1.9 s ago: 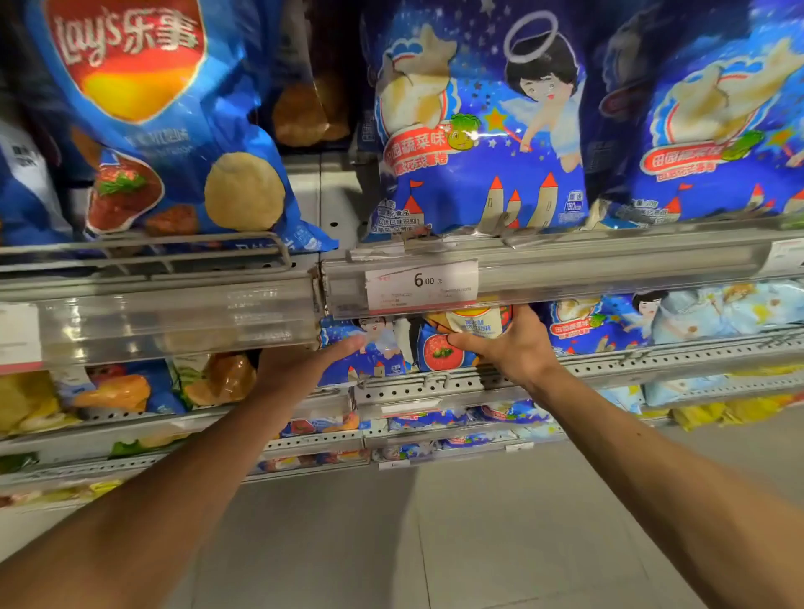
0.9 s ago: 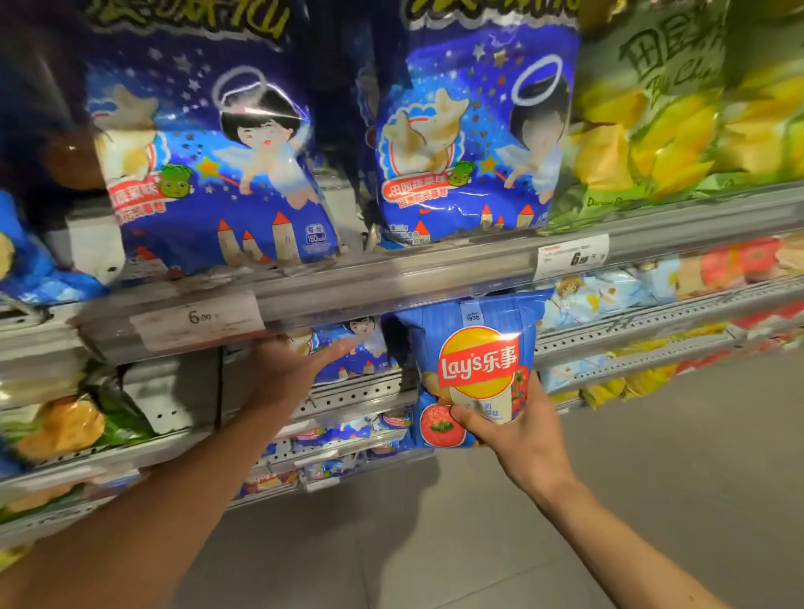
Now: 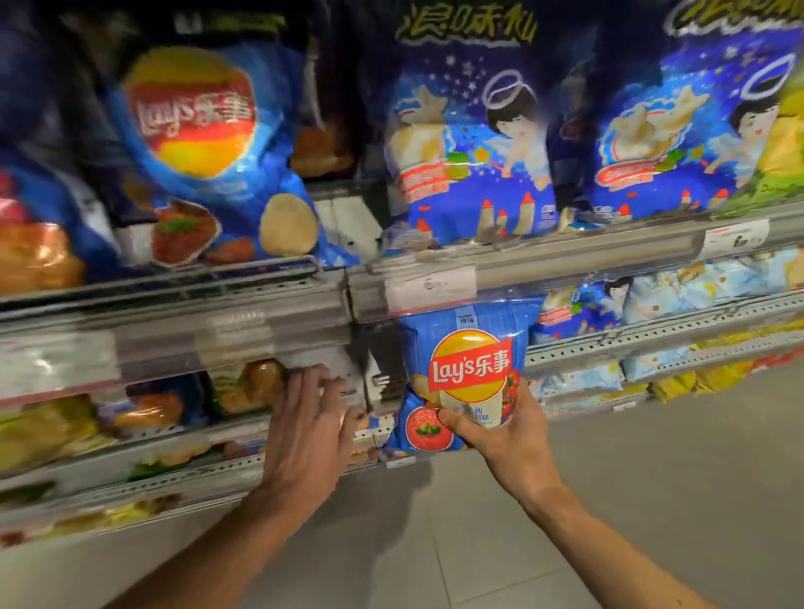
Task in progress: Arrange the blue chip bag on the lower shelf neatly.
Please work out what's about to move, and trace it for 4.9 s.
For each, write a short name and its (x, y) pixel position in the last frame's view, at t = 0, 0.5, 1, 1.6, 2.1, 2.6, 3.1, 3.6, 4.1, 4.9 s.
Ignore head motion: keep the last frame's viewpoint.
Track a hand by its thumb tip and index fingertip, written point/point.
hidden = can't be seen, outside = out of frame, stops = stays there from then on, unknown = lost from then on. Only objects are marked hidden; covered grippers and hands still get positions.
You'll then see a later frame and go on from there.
blue Lay's chip bag: (465, 374) (349, 355) (353, 356) (346, 362) stops
blue Lay's chip bag: (148, 407) (148, 407) (148, 407) (148, 407) (157, 403) (150, 405) (160, 403) (258, 373) (263, 372) (269, 380)
green cucumber Lay's bag: (245, 385) (245, 385) (245, 385) (245, 385) (235, 387) (234, 386) (266, 384) (385, 396) (352, 421) (87, 423)
left hand: (348, 416)/(335, 390) (310, 478)/(293, 417) (318, 475)/(294, 414) (254, 476)/(231, 431) (146, 389)/(120, 368) (142, 410)/(138, 407) (153, 394)/(128, 387) (263, 373)/(226, 366) (275, 400)/(251, 370) (43, 539)/(29, 467)
right hand: (439, 418)/(470, 380) (340, 348)/(375, 321) (345, 366)/(378, 331) (350, 389)/(381, 345) (203, 391)/(229, 362) (211, 380)/(235, 363) (245, 388)/(293, 362) (352, 441)/(395, 403) (323, 471)/(374, 420) (69, 429)/(126, 386)

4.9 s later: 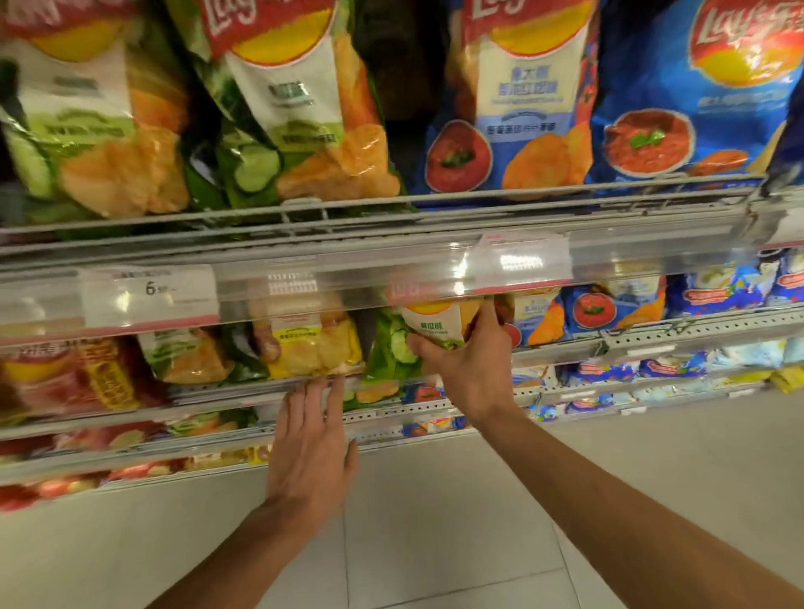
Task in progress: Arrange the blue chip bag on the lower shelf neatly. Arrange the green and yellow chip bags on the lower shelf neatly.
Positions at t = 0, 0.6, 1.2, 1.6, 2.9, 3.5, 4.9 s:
yellow Lay's chip bag: (308, 339) (308, 339) (308, 339) (302, 350) (322, 360) (323, 385) (395, 388)
green cucumber Lay's bag: (199, 355) (199, 355) (199, 355) (199, 355) (214, 357) (216, 358) (312, 341)
left hand: (355, 442)/(336, 378) (363, 445)/(336, 383) (332, 432)/(318, 386) (183, 365)/(131, 337) (210, 334)/(189, 332) (220, 341)/(187, 349) (341, 356)/(315, 330)
right hand: (407, 340)/(448, 307) (404, 340)/(439, 312) (417, 360)/(430, 352) (267, 350)/(320, 311) (295, 352)/(341, 322) (308, 414)/(345, 358) (372, 430)/(417, 377)

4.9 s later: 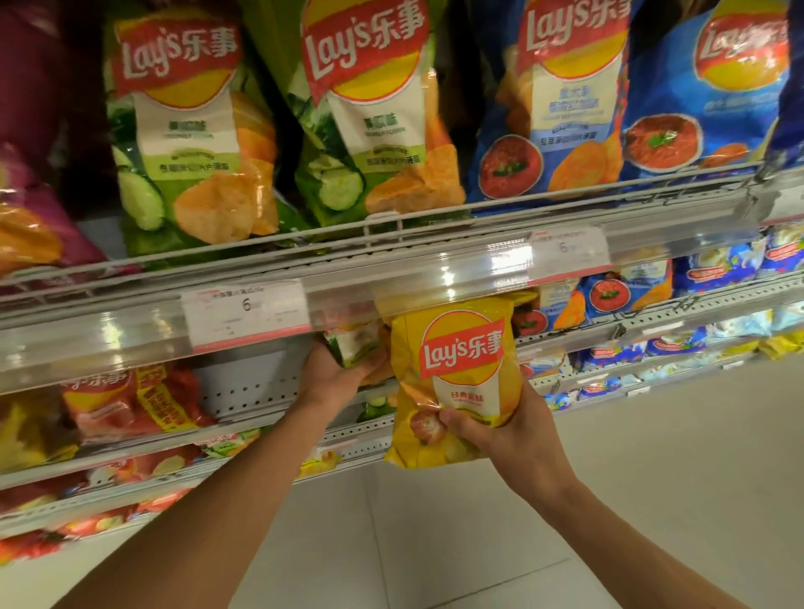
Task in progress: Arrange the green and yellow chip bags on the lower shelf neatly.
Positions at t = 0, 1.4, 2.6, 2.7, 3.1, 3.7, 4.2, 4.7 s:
yellow Lay's chip bag: (455, 380) (258, 373) (240, 381) stops
green cucumber Lay's bag: (357, 348) (428, 340) stops
red Lay's chip bag: (132, 401) (132, 401) (122, 408) (117, 408) (102, 408) (94, 454) (256, 421) (244, 428)
yellow Lay's chip bag: (31, 431) (31, 431) (35, 427) (25, 426) (1, 430) (17, 423) (149, 389) (168, 381)
left hand: (386, 359)/(356, 338) (204, 498)/(179, 435) (4, 441)/(10, 408) outside/(9, 410) outside outside (145, 389)/(115, 367) (177, 390)/(124, 370)
right hand: (444, 419)/(471, 368) (251, 375)/(294, 336) (56, 418)/(160, 363) (56, 414)/(156, 357) (49, 408)/(146, 357) (41, 494)/(146, 412) (202, 463)/(291, 403) (189, 473)/(280, 403)

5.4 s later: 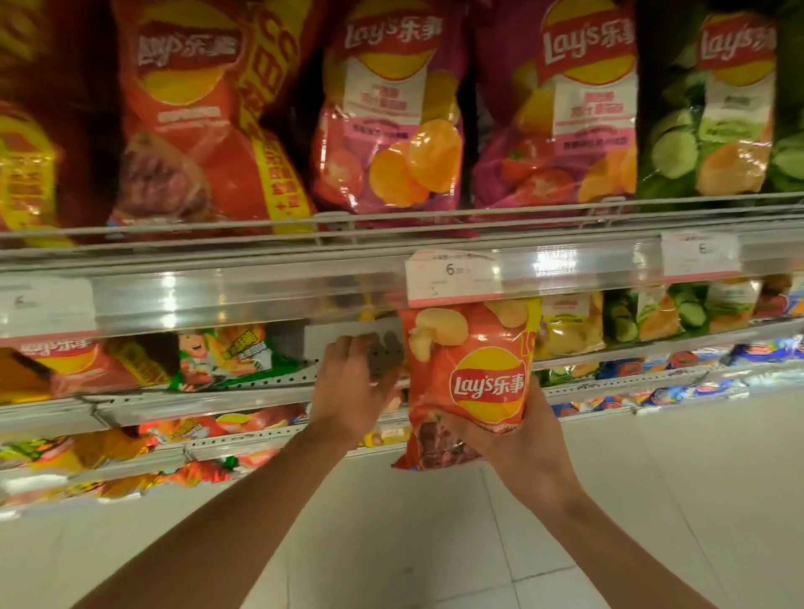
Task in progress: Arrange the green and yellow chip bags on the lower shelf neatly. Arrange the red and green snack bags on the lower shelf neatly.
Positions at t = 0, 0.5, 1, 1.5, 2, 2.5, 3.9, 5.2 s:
red Lay's chip bag: (469, 380) (348, 340) (331, 342) stops
green potato stick bag: (229, 354) (229, 354) (229, 354) (229, 354) (204, 360) (206, 359) (180, 405) (307, 427)
red Lay's chip bag: (90, 364) (90, 364) (90, 364) (90, 364) (108, 359) (113, 355) (110, 355) (230, 352)
left hand: (400, 370)/(380, 344) (280, 450)/(260, 397) (284, 437)/(264, 384) (161, 421)/(141, 397) (100, 366)/(63, 339) (85, 357)/(86, 333) (74, 352)/(54, 332) (198, 372)/(181, 361)
right hand: (437, 421)/(484, 365) (317, 335)/(383, 303) (303, 344)/(364, 315) (314, 370)/(332, 347) (167, 355)/(231, 315) (174, 343)/(236, 326) (151, 433)/(213, 394) (267, 499)/(314, 458)

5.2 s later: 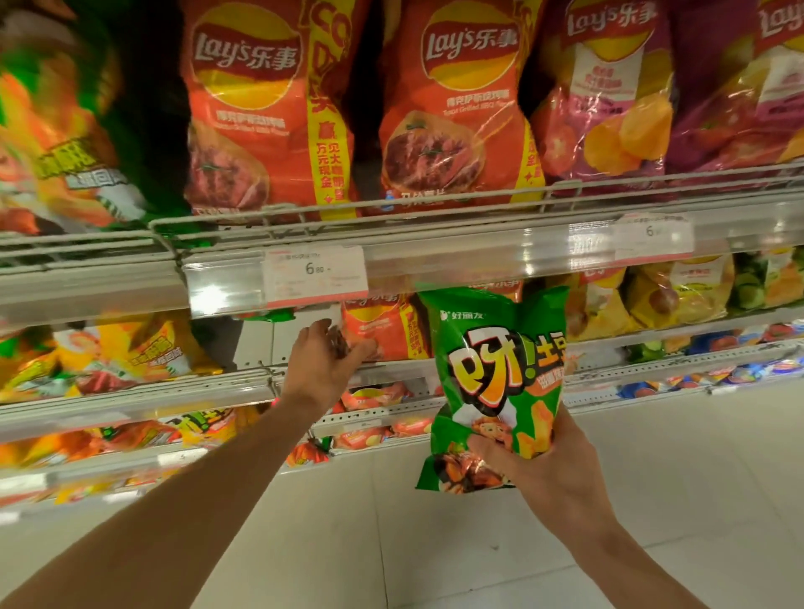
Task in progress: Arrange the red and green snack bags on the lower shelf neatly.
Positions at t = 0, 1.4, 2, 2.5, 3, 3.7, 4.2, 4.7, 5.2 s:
green potato stick bag: (494, 385) (219, 337) (187, 341) stops
yellow potato stick bag: (132, 352) (132, 352) (132, 352) (132, 352) (117, 355) (52, 383) (178, 408) (261, 403) (180, 439)
green potato stick bag: (25, 367) (25, 367) (25, 367) (25, 367) (24, 367) outside (29, 363) (109, 353) (114, 349)
left hand: (374, 343)/(348, 335) (215, 429)/(198, 374) (179, 437)/(169, 386) outside (19, 357)/(19, 356) outside (39, 354)/outside (130, 345)/(85, 335) (135, 379)/(94, 336)
right hand: (472, 447)/(503, 412) (225, 337)/(263, 333) (247, 363)/(287, 317) (86, 384)/(178, 320) (86, 365)/(159, 311) (17, 400)/(91, 347) (118, 481)/(197, 425) (213, 477)/(270, 432) (118, 531)/(211, 451)

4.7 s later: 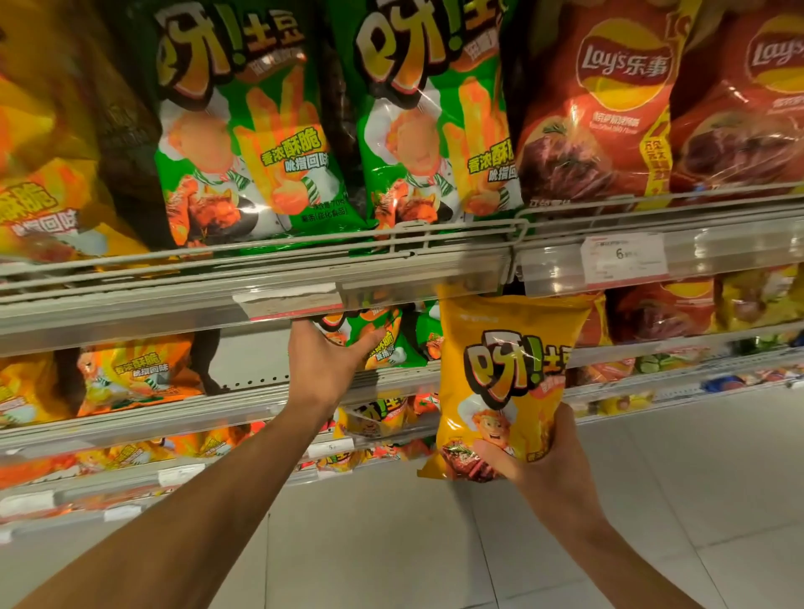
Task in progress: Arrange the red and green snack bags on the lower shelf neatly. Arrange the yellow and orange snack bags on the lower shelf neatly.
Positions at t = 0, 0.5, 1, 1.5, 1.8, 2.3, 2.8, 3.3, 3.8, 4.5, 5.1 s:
yellow potato stick bag: (505, 384) (466, 414) (282, 443) (228, 359) (245, 351) (243, 358) (214, 361) stops
orange potato stick bag: (138, 373) (138, 373) (138, 373) (138, 373) (138, 373) (138, 373) (138, 373) (138, 373) (122, 381) (114, 372) (62, 397)
yellow potato stick bag: (30, 390) (30, 390) (30, 390) (30, 390) (30, 390) (30, 390) (30, 390) (30, 390) (30, 395) (15, 390) outside
left hand: (381, 331)/(346, 322) (385, 363)/(327, 325) (148, 397)/(106, 382) (118, 415)/(84, 402) (116, 423)/(81, 405) (106, 418)/(77, 397) (5, 430)/outside outside outside outside outside
right hand: (473, 452)/(519, 411) (442, 496)/(488, 426) (247, 541)/(302, 447) (186, 384)/(264, 329) (207, 359)/(289, 307) (211, 361)/(277, 323) (186, 400)/(233, 357) (56, 375)/(133, 357) (74, 360)/(122, 365) (39, 354)/(157, 324) outside/(61, 364)

